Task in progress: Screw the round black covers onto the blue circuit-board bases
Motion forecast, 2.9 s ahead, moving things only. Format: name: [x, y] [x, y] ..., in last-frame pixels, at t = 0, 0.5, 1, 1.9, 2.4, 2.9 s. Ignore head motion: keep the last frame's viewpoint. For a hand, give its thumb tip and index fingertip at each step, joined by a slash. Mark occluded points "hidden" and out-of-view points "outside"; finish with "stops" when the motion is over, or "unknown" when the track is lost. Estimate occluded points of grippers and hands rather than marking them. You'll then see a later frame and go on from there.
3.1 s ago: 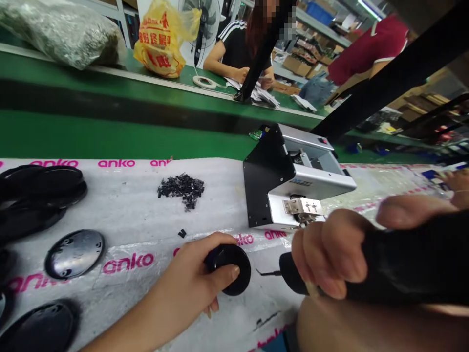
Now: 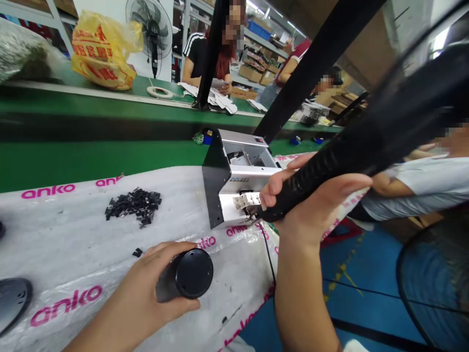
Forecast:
black electric screwdriver: [359, 149] [299, 212] [279, 214] [362, 182] [285, 226] [277, 261]
blue base with black cover: [186, 275] [178, 280] [173, 281] [171, 270] [164, 273] [163, 277]
left hand: [191, 291]/[196, 248] [198, 303]/[201, 254] [196, 300]/[199, 251] [188, 274]/[183, 233] [188, 278]/[189, 249] [190, 282]/[191, 247]

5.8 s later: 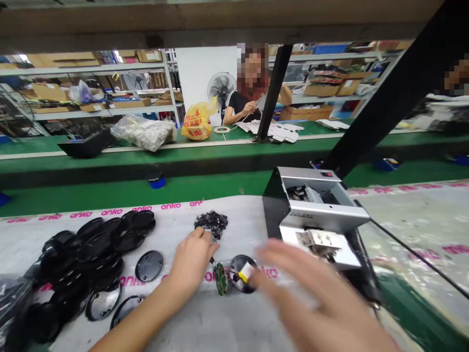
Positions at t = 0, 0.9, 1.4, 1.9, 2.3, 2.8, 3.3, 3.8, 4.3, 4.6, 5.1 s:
round blue base: [243, 274] [243, 274] [243, 274] [243, 274] [243, 274] [243, 274] [243, 274] [231, 270] [231, 273] [232, 269] [225, 265]
round green circuit board: [221, 279] [227, 262] [228, 260] [235, 257] [229, 261] [228, 261] [231, 260] [242, 262] [252, 271] [248, 275] [241, 273]
left hand: [211, 242]/[213, 244] [215, 253]/[214, 245] [218, 253]/[218, 251] [214, 252]/[213, 245] [212, 247]/[213, 244] [214, 250]/[215, 248] [216, 252]/[223, 247] [238, 289]/[230, 235] [232, 285]/[235, 258] [219, 262]/[228, 268] [221, 262]/[231, 272]

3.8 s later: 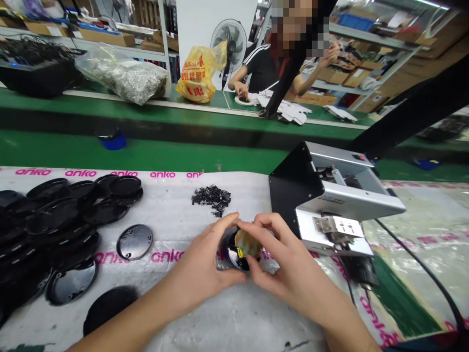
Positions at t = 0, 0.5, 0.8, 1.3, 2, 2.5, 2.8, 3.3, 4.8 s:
round blue base: [234, 250] [235, 254] [236, 249] [232, 247] [232, 248] [229, 247] [229, 247] [225, 248] [232, 248]
round green circuit board: [248, 242] [257, 252] [252, 256] [245, 254] [248, 254] [247, 254] [246, 257] [243, 251] [240, 253]
left hand: [245, 272]/[238, 213] [238, 267]/[244, 239] [225, 243]/[233, 248] [229, 244]/[242, 256] [236, 267]/[241, 245] [232, 267]/[237, 249] [223, 244]/[222, 235] [228, 247]/[227, 239] [230, 254]/[231, 259]
right hand: [256, 254]/[237, 223] [260, 265]/[249, 237] [256, 266]/[248, 239] [248, 264]/[242, 236] [253, 266]/[246, 238] [255, 264]/[239, 238] [254, 266]/[235, 237] [247, 262]/[234, 242] [255, 274]/[238, 257]

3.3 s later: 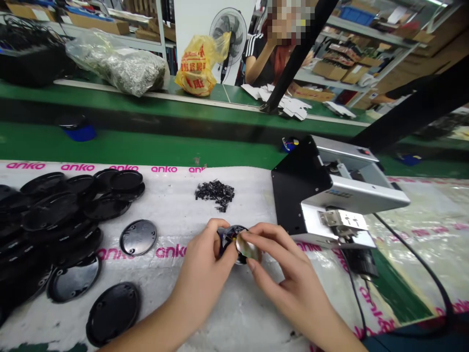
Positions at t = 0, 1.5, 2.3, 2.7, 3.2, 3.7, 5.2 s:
left hand: [234, 241]/[233, 233] [237, 249]/[238, 253] [243, 248]/[242, 259] [242, 257]/[229, 279] [224, 234]/[223, 231] [238, 242]/[234, 226] unknown
right hand: [254, 256]/[241, 237] [262, 268]/[248, 252] [262, 260]/[259, 245] [255, 264]/[254, 247] [253, 258]/[246, 246] [252, 257]/[239, 247] [147, 322]/[125, 318]

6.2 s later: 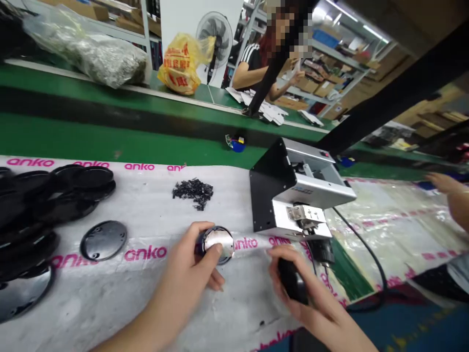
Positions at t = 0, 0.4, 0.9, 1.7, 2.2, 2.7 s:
round blue base: [215, 245] [219, 248] [214, 249] [195, 250] [190, 251] [205, 246]
round black cover: [292, 281] [268, 259] [253, 256] [226, 250] [226, 249] [214, 253]
left hand: [223, 240]/[216, 230] [226, 245]/[213, 231] [226, 250]/[225, 233] [209, 248]/[225, 232] [214, 271]/[226, 236] [229, 246]/[221, 234]
right hand: [285, 289]/[272, 250] [255, 274]/[257, 250] [247, 274]/[252, 234] [225, 270]/[208, 234] [219, 271]/[204, 234] [350, 239]/[364, 219]

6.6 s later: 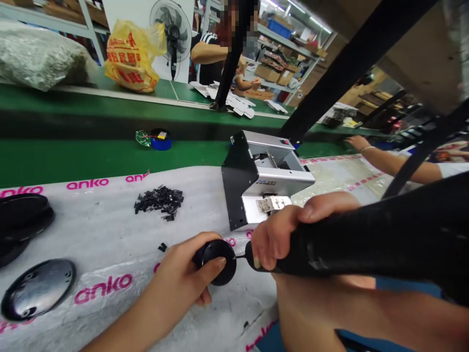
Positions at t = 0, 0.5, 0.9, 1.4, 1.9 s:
black electric screwdriver: [370, 240] [293, 267] [342, 267] outside hidden
left hand: [229, 255]/[227, 246] [223, 256]/[227, 258] [227, 256]/[229, 247] [223, 286]/[227, 239] [228, 300]/[226, 252]

